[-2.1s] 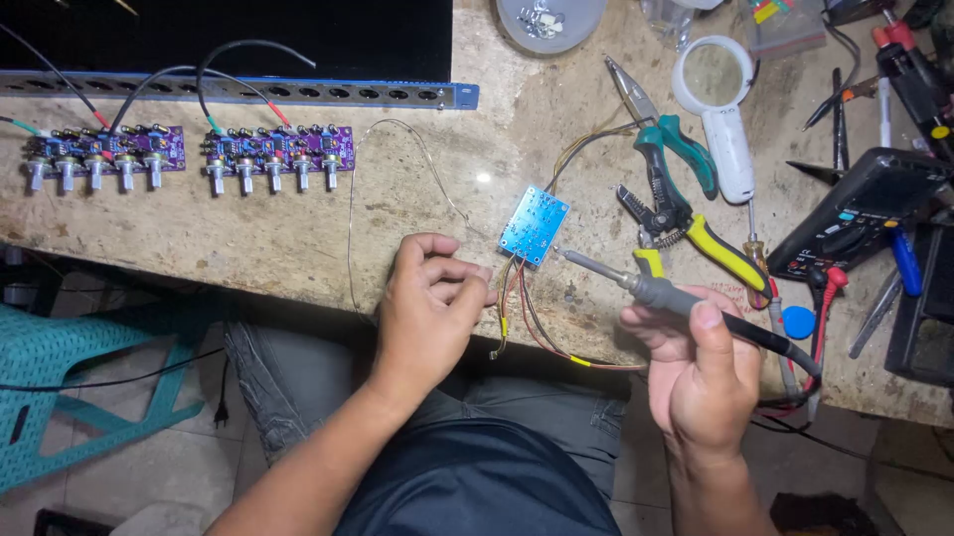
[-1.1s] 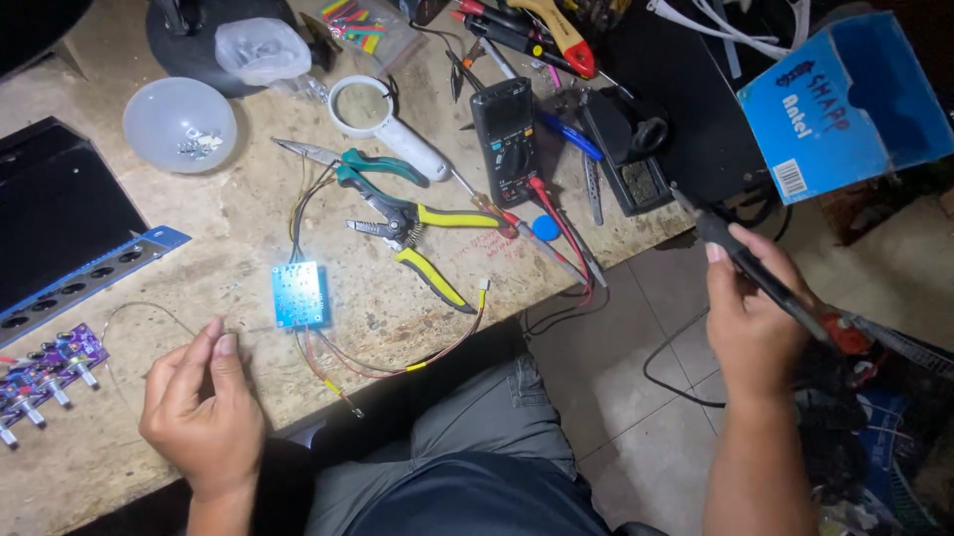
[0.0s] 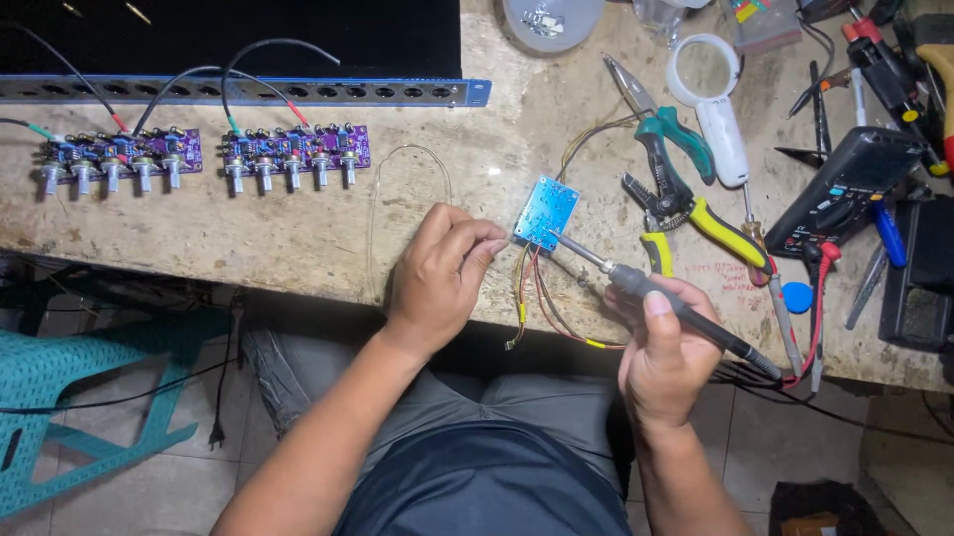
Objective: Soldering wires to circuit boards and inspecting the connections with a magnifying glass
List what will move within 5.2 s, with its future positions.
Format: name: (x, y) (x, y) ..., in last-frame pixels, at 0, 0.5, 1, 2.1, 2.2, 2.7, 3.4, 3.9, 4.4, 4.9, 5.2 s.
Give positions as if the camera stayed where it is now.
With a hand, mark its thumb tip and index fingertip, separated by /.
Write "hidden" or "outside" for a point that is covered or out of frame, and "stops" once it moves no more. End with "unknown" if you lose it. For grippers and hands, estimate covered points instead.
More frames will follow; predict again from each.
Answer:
soldering iron: (656, 295) (649, 297) (660, 298) (651, 279) (651, 279) (649, 278) (650, 278) (651, 279) (650, 278) (661, 280) (673, 286)
thin solder wire: (388, 153) (396, 147) (406, 180) (408, 183) (408, 183) (410, 181) (407, 182) (408, 182) (408, 181) (376, 175) (367, 160)
left hand: (499, 240)/(499, 234) (503, 236)/(502, 233) (498, 253)/(502, 257) (517, 256)/(511, 265) (519, 256)/(512, 265) (520, 255)/(514, 264) (521, 256)/(517, 263) (521, 257)/(518, 262) (522, 254)/(518, 262) (472, 243)/(471, 248) (469, 271)/(494, 254)
right hand: (653, 295)/(656, 278) (643, 299)/(649, 283) (659, 298)/(660, 283) (666, 273)/(651, 275) (665, 273)/(648, 274) (666, 271)/(647, 275) (667, 272)/(648, 279) (666, 276)/(647, 280) (665, 275)/(646, 278) (682, 281)/(660, 278) (695, 290)/(668, 283)

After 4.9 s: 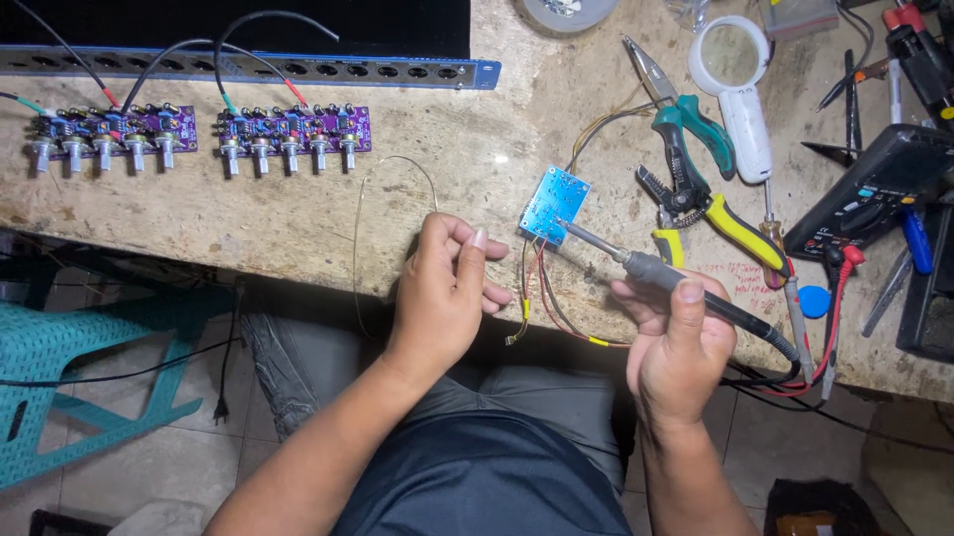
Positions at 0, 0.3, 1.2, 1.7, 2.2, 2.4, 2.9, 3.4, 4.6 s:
soldering iron: (671, 280) (683, 287) (646, 204) (625, 190) (631, 190) (631, 185) (647, 193) (796, 274) (655, 300)
left hand: (475, 236)/(473, 241) (470, 266)/(497, 248) (537, 281)/(531, 255) (535, 282)/(527, 272) (531, 267)/(529, 254) (528, 267)/(505, 228) (531, 252)/(529, 255) (540, 251)/(534, 257) (541, 243)/(534, 254)
right hand: (693, 282)/(670, 278) (706, 293)/(678, 283) (585, 266)/(609, 214) (562, 252)/(591, 199) (561, 252)/(596, 198) (559, 252)/(597, 198) (576, 252)/(605, 208) (792, 306)/(824, 258) (643, 319)/(659, 295)

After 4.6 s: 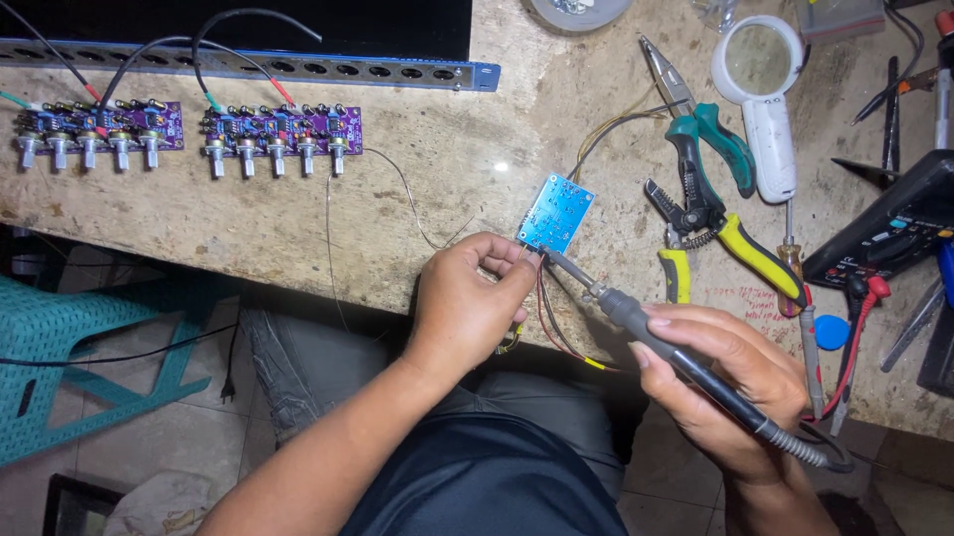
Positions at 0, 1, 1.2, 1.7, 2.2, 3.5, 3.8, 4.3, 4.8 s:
soldering iron: (650, 331) (644, 334) (644, 333) (664, 335) (666, 342) (709, 339) (716, 343) (625, 206) (609, 205)
left hand: (534, 257)/(527, 268) (534, 259)/(529, 269) (534, 258)/(528, 269) (533, 258)/(528, 271) (535, 259)/(529, 269) (536, 258)/(530, 268) (537, 260)/(531, 268) (521, 272)/(530, 263) (526, 277)/(524, 266)
right hand: (636, 349)/(654, 326) (628, 356)/(645, 324) (628, 353)/(646, 324) (650, 354)/(673, 331) (647, 357)/(670, 332) (695, 352)/(726, 328) (702, 352)/(734, 336) (583, 265)/(588, 229) (561, 275)/(569, 228)

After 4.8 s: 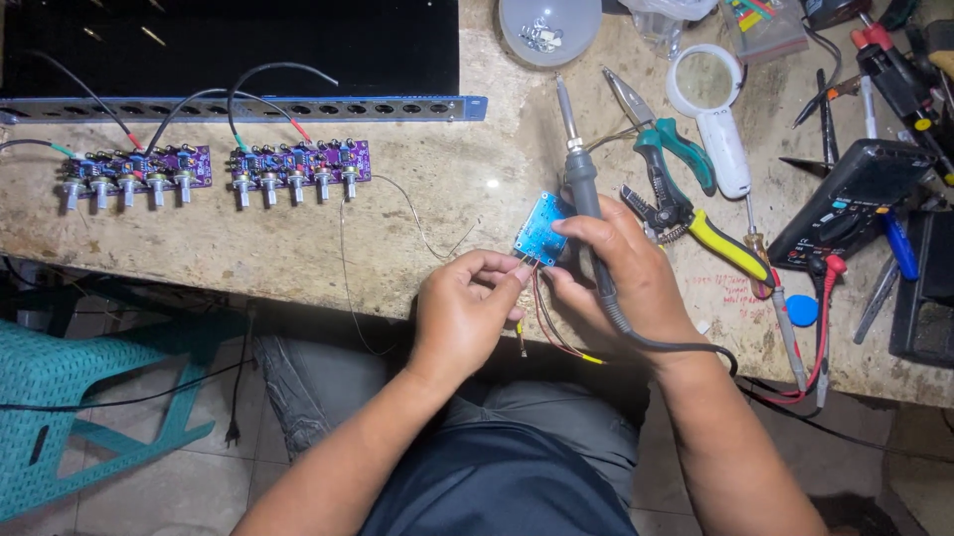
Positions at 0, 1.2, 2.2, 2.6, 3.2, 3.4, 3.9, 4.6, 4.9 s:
soldering iron: (587, 205) (717, 332) (668, 323) stops
thin solder wire: (371, 176) (416, 219) (434, 219) stops
left hand: (522, 276)/(519, 268) (513, 282)/(518, 280) (520, 297)/(518, 303) (522, 296)/(518, 302) (527, 289)/(521, 299) stops
right hand: (553, 271)/(555, 227) (721, 358)/(734, 309) (677, 329)/(665, 310) (676, 324)/(655, 309) stops

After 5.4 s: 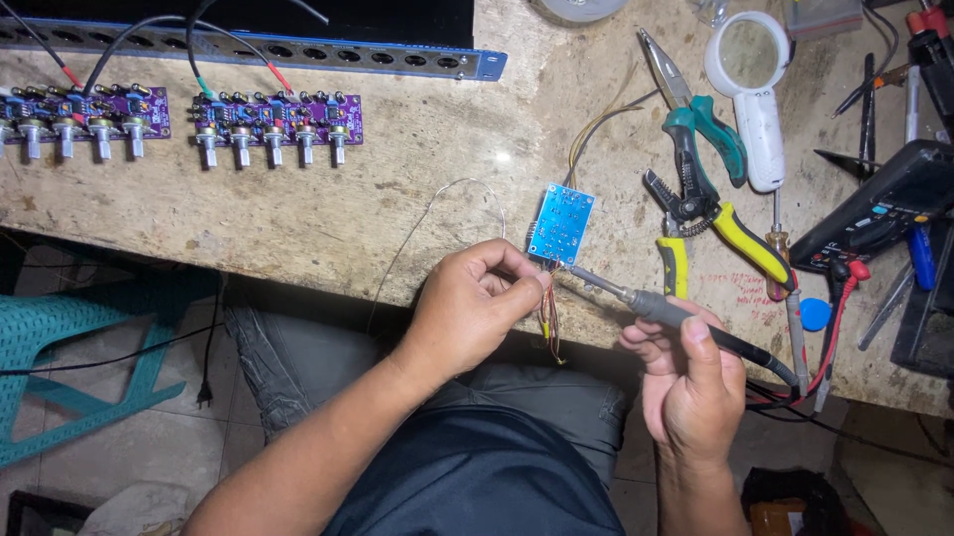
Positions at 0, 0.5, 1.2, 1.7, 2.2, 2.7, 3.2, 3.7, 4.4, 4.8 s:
soldering iron: (678, 317) (678, 317) (688, 312) (650, 201) (636, 221) (637, 229) (694, 325) (657, 339) (656, 332) (664, 319)
thin solder wire: (437, 194) (436, 192) (439, 193) (427, 181) (414, 172) stops
left hand: (540, 284)/(538, 291) (544, 282)/(539, 291) (554, 289)/(519, 291) (542, 288)/(516, 281) (515, 270)/(485, 246) (519, 270)/(504, 222) (518, 275)/(506, 232) (522, 273)/(507, 239) (523, 274)/(527, 251) (521, 271)/(527, 255)
right hand: (694, 324)/(669, 303) (694, 323)/(668, 304) (703, 325)/(686, 298) (587, 272)/(618, 211) (545, 282)/(598, 228) (549, 287)/(605, 236) (697, 364)/(713, 318) (649, 352)/(661, 328) (653, 355)/(660, 325) (666, 338)/(671, 312)

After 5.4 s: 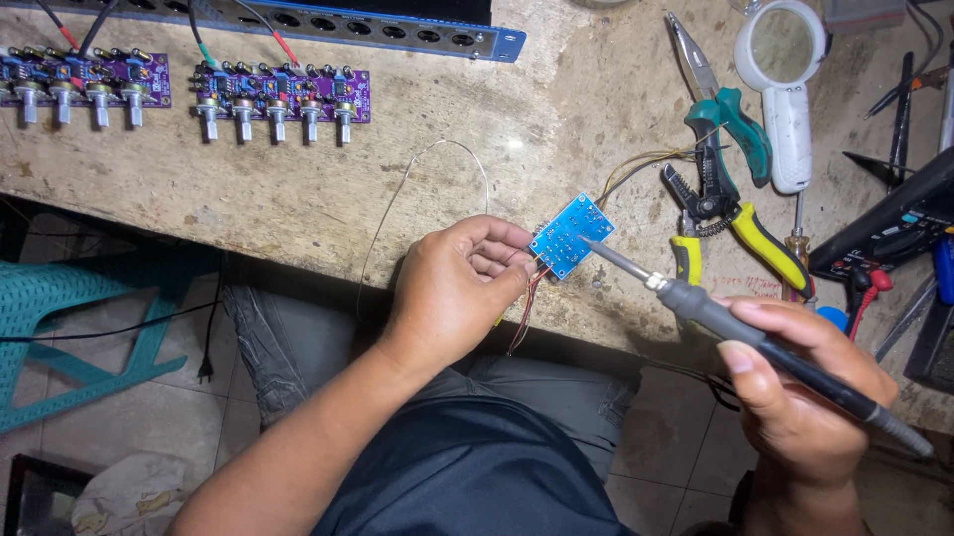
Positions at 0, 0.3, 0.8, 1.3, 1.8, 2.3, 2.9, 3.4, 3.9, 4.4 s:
soldering iron: (721, 322) (874, 365) outside outside outside hidden hidden hidden hidden hidden
blue circuit board with wires: (571, 235) (570, 236) (570, 235) (572, 237) (573, 231) (555, 227) (575, 215) stops
thin solder wire: (414, 155) (416, 152) (432, 136) (405, 118) (382, 95) stops
white magnifying glass: (784, 88) (784, 88) (784, 88) (784, 88) (777, 79) (629, 280) (578, 307) stops
left hand: (527, 266)/(531, 247) (529, 264)/(528, 248) (529, 265)/(523, 242) (490, 227)/(488, 213) (538, 292)/(523, 257) (525, 263)/(525, 240) (518, 259)/(527, 239) (518, 261)/(526, 246) (521, 268)/(524, 261) (523, 282)/(525, 257)
right hand: (730, 344)/(744, 306) (883, 399)/(905, 366) outside outside (758, 105)/(798, 71) (604, 300)/(653, 264) (559, 321)/(603, 297) stops

